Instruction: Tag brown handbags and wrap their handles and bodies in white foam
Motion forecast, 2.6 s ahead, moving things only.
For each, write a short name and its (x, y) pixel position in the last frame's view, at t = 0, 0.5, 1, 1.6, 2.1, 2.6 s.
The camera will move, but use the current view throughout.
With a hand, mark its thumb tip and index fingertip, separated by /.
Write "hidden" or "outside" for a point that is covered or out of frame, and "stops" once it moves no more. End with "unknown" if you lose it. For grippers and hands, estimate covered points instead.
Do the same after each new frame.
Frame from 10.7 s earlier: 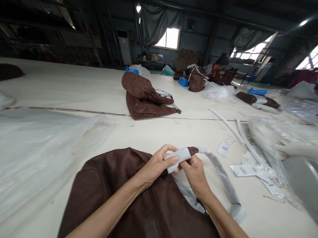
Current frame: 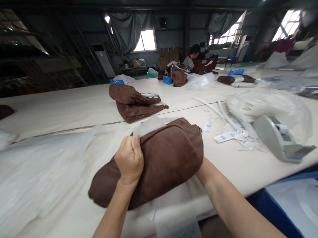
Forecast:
brown leather handbag: (154, 162) (150, 141) (169, 160) (163, 158) (169, 159) (164, 154)
small white foam sheet: (148, 126) (134, 107) (165, 139) stops
left hand: (137, 138)/(136, 153) (125, 117)/(128, 130) (157, 171)/(150, 153) (151, 178)/(151, 162) (130, 177)/(130, 177) (137, 186)/(140, 169)

